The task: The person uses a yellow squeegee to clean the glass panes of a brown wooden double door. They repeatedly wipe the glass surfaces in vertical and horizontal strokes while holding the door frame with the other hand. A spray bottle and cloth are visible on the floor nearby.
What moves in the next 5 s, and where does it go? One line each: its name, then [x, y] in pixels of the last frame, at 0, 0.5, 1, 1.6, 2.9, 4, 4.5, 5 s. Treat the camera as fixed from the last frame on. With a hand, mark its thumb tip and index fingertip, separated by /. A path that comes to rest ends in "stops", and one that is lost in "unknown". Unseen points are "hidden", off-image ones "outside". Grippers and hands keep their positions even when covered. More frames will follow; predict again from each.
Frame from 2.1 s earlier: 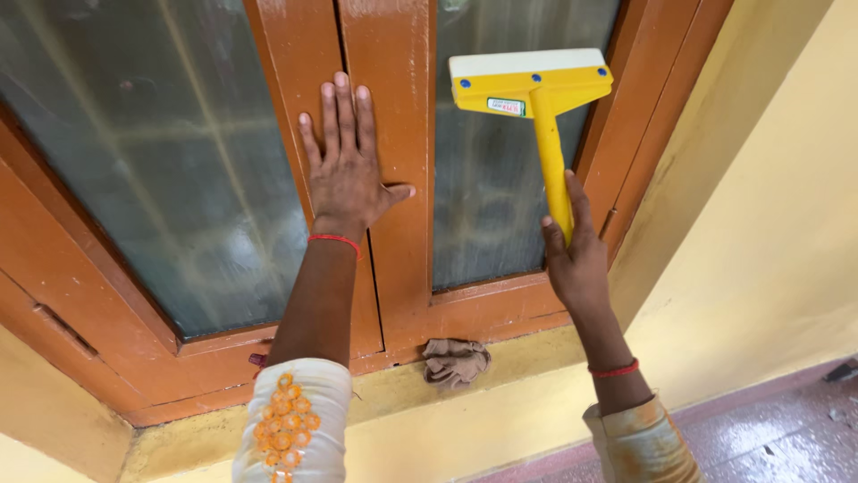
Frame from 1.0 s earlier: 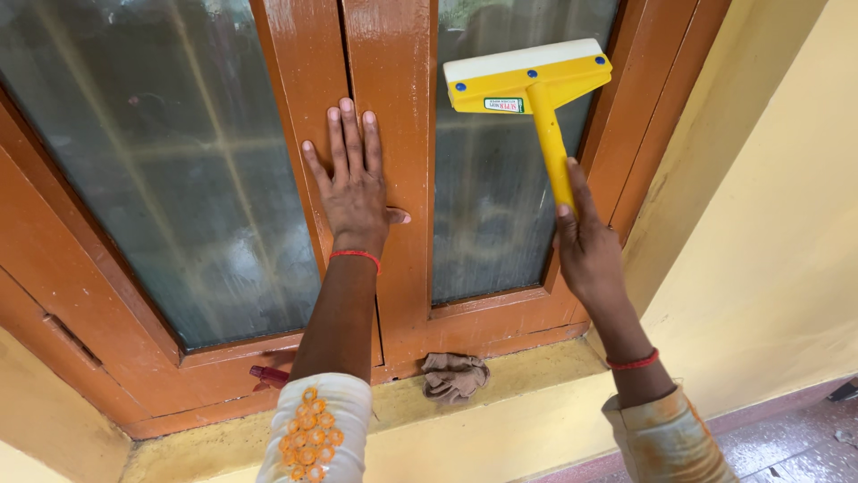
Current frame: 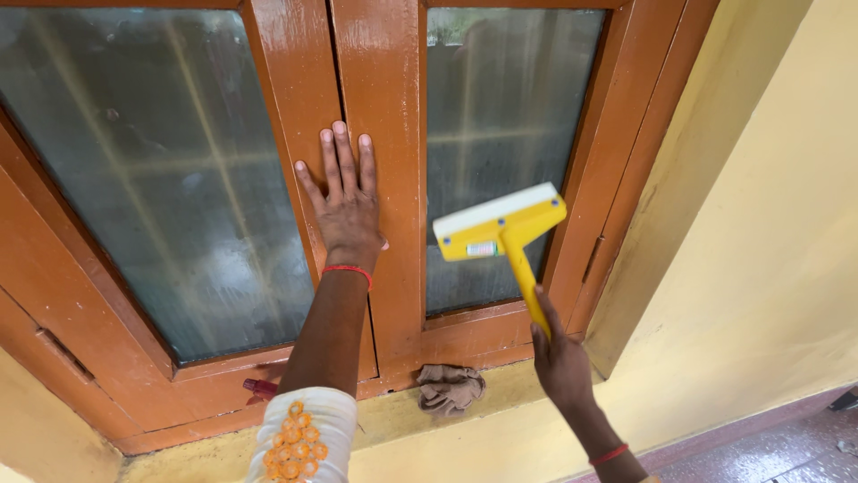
yellow squeegee: [513, 251] [506, 237] [508, 219] [456, 230] [361, 226] [389, 199] [395, 161] [400, 238]
left hand: [382, 244]/[361, 134] [345, 203]/[352, 134] [384, 251]/[365, 149] [314, 223]/[332, 144] [179, 146]/outside [234, 244]/[195, 129] [244, 240]/[204, 126] [246, 241]/[205, 128]
right hand: [531, 323]/[542, 285] [520, 312]/[533, 273] [525, 301]/[538, 261] [482, 323]/[493, 281] [369, 318]/[394, 279] [392, 293]/[420, 255] [397, 262]/[426, 226] [402, 322]/[428, 287]

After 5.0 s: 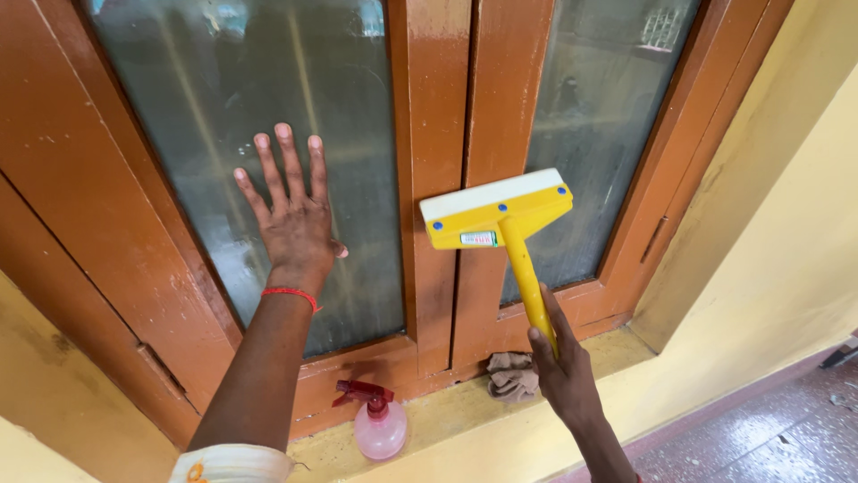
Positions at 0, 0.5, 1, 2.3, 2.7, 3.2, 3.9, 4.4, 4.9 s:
yellow squeegee: [513, 240] [520, 241] [528, 153] [519, 248] [510, 267] [516, 264] [506, 244] [506, 258] [503, 260]
left hand: [346, 255]/[310, 138] [344, 256]/[310, 140] [314, 253]/[302, 152] [308, 249]/[299, 152] [288, 255]/[299, 153] [285, 240]/[299, 147] [284, 248]/[295, 151] stops
right hand: [531, 328]/[546, 289] [543, 350]/[558, 307] [545, 270]/[563, 229] [530, 339]/[547, 306] [529, 355]/[545, 318] [539, 357]/[553, 317] [527, 340]/[543, 301] [528, 350]/[543, 311] [525, 352]/[539, 313]

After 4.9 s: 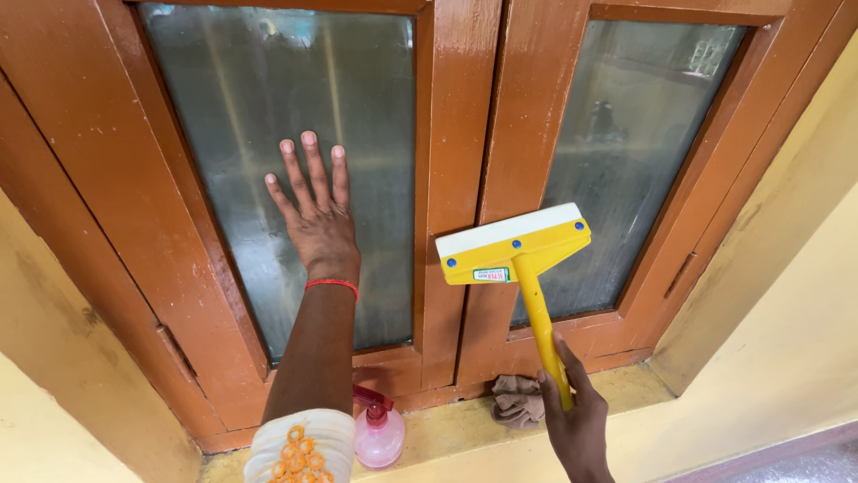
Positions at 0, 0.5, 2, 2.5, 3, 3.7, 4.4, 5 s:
yellow squeegee: [527, 276] [527, 274] [534, 218] [530, 241] [501, 241] [524, 255] [513, 320] [511, 301]
left hand: [311, 245]/[333, 148] [310, 235]/[333, 145] [319, 243]/[330, 147] [340, 253]/[331, 145] [344, 257]/[337, 148] [351, 260]/[334, 148] stops
right hand: [541, 372]/[560, 335] [548, 371]/[566, 336] [548, 319]/[571, 281] [545, 345]/[565, 306] [520, 340]/[537, 301] [535, 348]/[553, 315] [532, 401]/[551, 363] [529, 390]/[544, 350]

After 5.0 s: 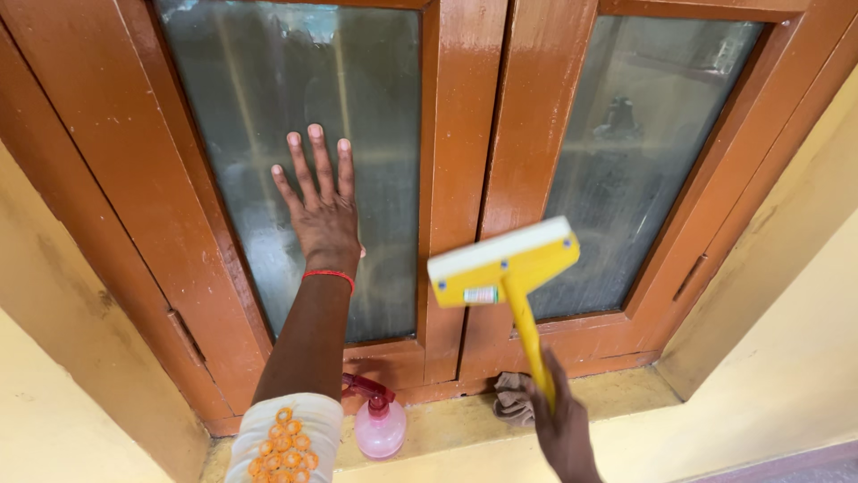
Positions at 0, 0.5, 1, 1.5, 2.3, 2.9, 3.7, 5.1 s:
yellow squeegee: [517, 297] [480, 365] [434, 346] [397, 167] [387, 262] [392, 205] [373, 182] [451, 69]
left hand: [357, 252]/[339, 139] [351, 252]/[339, 142] [356, 252]/[341, 146] [233, 144]/[188, 63] [124, 131]/[22, 36] [125, 138]/[35, 54] [116, 131]/[33, 47] [103, 124]/[26, 41]
right hand: [531, 386]/[549, 347] [496, 457]/[516, 422] [449, 442]/[467, 402] [407, 291]/[440, 244] [370, 371]/[407, 330] [382, 330]/[424, 289] [362, 312]/[406, 257] [499, 205]/[544, 154]

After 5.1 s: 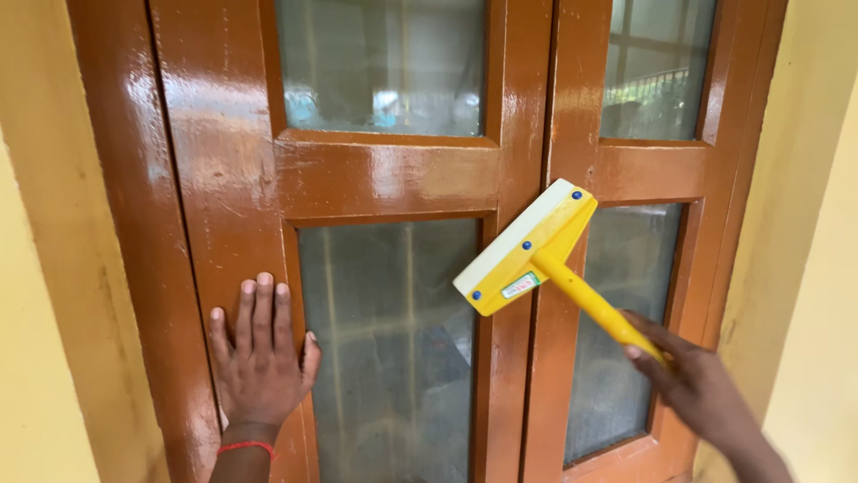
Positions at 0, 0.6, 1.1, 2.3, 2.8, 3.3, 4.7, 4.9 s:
yellow squeegee: [555, 271] [555, 247] [566, 250] [553, 235] [433, 216] [316, 239] [449, 322] [387, 326]
left hand: [305, 334]/[280, 284] [305, 332]/[279, 284] [302, 333]/[276, 286] [301, 340]/[274, 291] [294, 355]/[265, 302] [261, 349]/[226, 310] [274, 271]/[245, 209] [276, 267]/[253, 210]
right hand: [620, 349]/[627, 314] [625, 306]/[627, 270] [636, 311]/[640, 277] [624, 294]/[625, 257] [511, 282]/[519, 230] [405, 329]/[399, 248] [515, 393]/[511, 336] [473, 391]/[458, 333]

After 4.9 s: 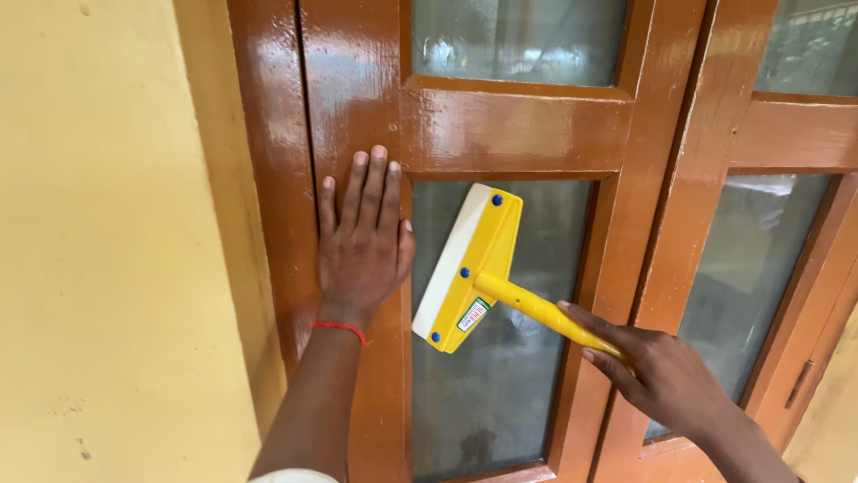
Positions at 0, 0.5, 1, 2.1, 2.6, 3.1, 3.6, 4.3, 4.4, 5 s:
yellow squeegee: [496, 287] [470, 289] [472, 272] [592, 271] [544, 280] [519, 272] [590, 281] [562, 316] [536, 318] [548, 315]
left hand: [403, 221]/[391, 163] [398, 221]/[387, 165] [395, 221]/[385, 167] [393, 222]/[381, 167] [391, 220]/[379, 165] [391, 221]/[381, 166] [390, 221]/[379, 165] [392, 221]/[377, 167] stops
right hand: [585, 360]/[570, 301] [575, 329]/[542, 280] [577, 304]/[540, 254] [703, 326]/[682, 278] [646, 327]/[613, 272] [616, 318]/[590, 266] [698, 336]/[668, 284] [659, 354]/[620, 299] [636, 357]/[597, 301] [648, 360]/[617, 306]

